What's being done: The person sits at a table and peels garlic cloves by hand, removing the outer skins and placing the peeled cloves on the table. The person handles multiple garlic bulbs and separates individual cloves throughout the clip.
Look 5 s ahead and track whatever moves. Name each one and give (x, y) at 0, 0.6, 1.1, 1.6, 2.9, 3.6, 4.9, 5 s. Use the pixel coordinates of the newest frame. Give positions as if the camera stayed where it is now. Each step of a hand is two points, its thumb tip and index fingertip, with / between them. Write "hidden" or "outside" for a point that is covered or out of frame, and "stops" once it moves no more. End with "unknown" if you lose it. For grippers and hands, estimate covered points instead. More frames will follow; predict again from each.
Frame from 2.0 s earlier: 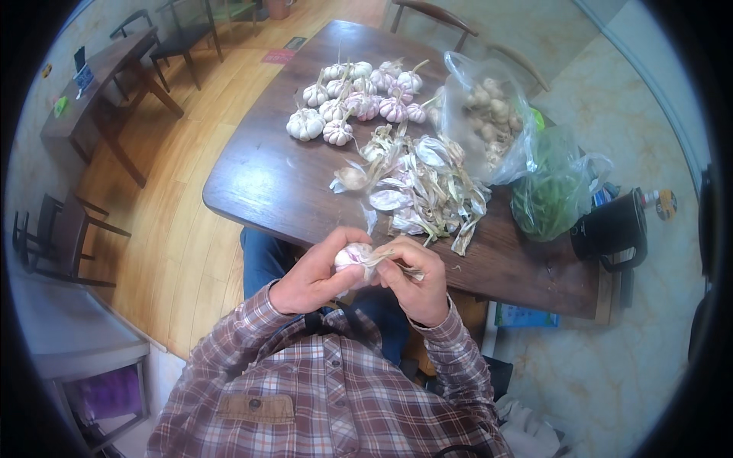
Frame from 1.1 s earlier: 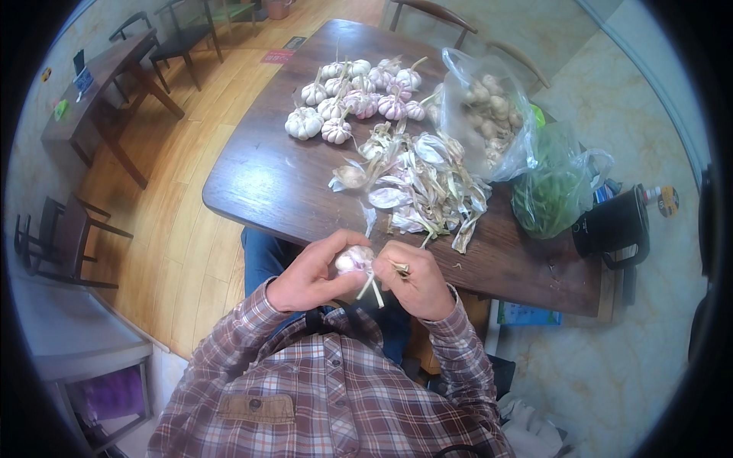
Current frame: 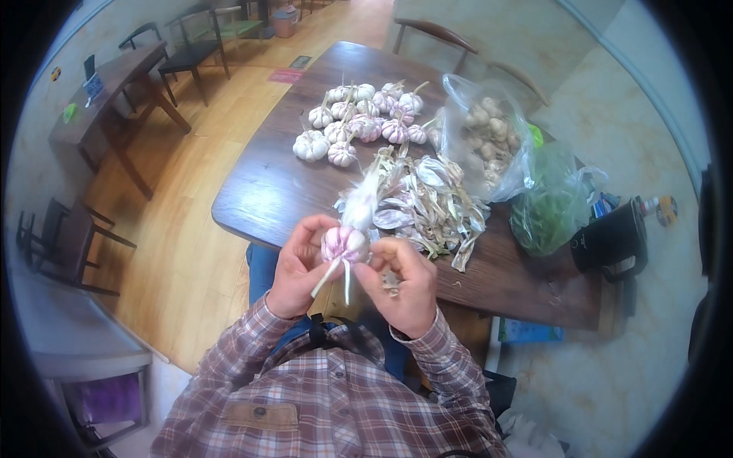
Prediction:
purple-striped garlic bulb: (345, 246) (350, 255) (350, 254) (349, 238) (347, 265) (362, 257) (323, 110) (333, 107)
left hand: (344, 265)/(335, 220) (353, 279)/(346, 240) (341, 267)/(342, 234) (346, 253)/(340, 218) (337, 266)/(343, 221) (354, 276)/(348, 226) (332, 121)/(330, 99) (338, 119)/(339, 96)
right hand: (361, 265)/(373, 251) (376, 260)/(375, 254) (384, 250)/(388, 249) (399, 216)/(408, 196) (374, 247)/(377, 245) (348, 272)/(360, 234) (391, 189)/(405, 161) (389, 184)/(405, 159)

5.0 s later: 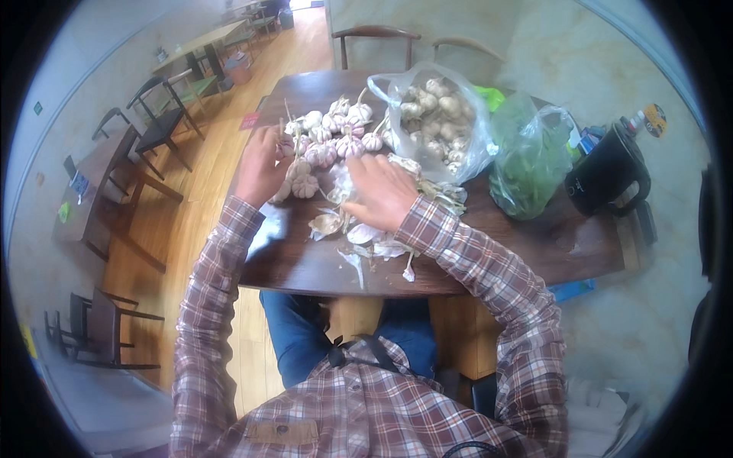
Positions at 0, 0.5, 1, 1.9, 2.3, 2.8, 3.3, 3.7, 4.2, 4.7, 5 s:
white garlic bulb: hidden hidden hidden (325, 280) (322, 270) (333, 277) (330, 279) (320, 276) (307, 272) (322, 282) (329, 276)
left hand: (290, 156)/(284, 136) (291, 169)/(285, 140) (329, 267)/(330, 250) (317, 270)/(331, 249) (331, 278)/(323, 254) (332, 273)/(326, 261) (325, 272)/(321, 263) (334, 273)/(330, 266) (271, 267)/(272, 268) (291, 276)/(287, 261) (322, 286)/(317, 260)
right hand: (351, 201)/(357, 172) (436, 148)/(434, 141) (446, 118)/(442, 100) (340, 282)/(323, 267) (339, 277)/(332, 258) (341, 266)/(339, 262) (338, 264)/(335, 256) (348, 257)/(347, 255) (378, 223)/(375, 222) (328, 303)/(327, 260) (332, 299)/(332, 259)

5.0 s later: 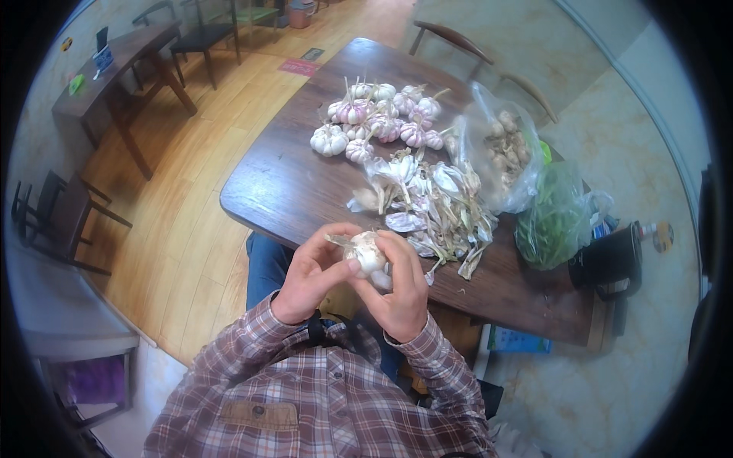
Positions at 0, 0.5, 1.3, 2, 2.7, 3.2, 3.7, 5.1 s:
white garlic bulb: (365, 253) (354, 273) hidden hidden (335, 247) (355, 271) (362, 259) (358, 272)
left hand: (355, 261)/(356, 231) (351, 261)/(356, 252) (362, 269)/(358, 259) (365, 271)/(358, 268) (314, 222)/(322, 221) (359, 250)/(374, 253) (367, 276)/(370, 236) (366, 284)/(366, 260)
right hand: (355, 277)/(380, 237) (356, 279)/(372, 253) (372, 263)/(375, 261) (374, 263)/(377, 260) (426, 233)/(419, 236) (363, 264)/(365, 245) (383, 265)/(383, 258) (379, 280)/(380, 264)

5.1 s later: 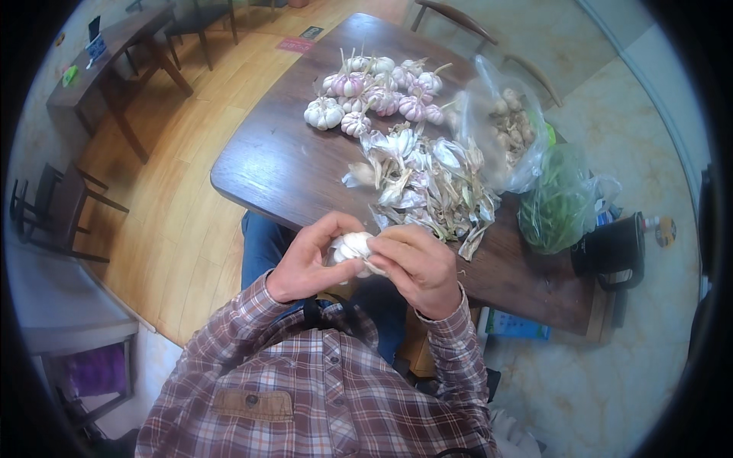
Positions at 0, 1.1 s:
right hand: (375, 259)/(376, 241) (372, 267)/(376, 258)

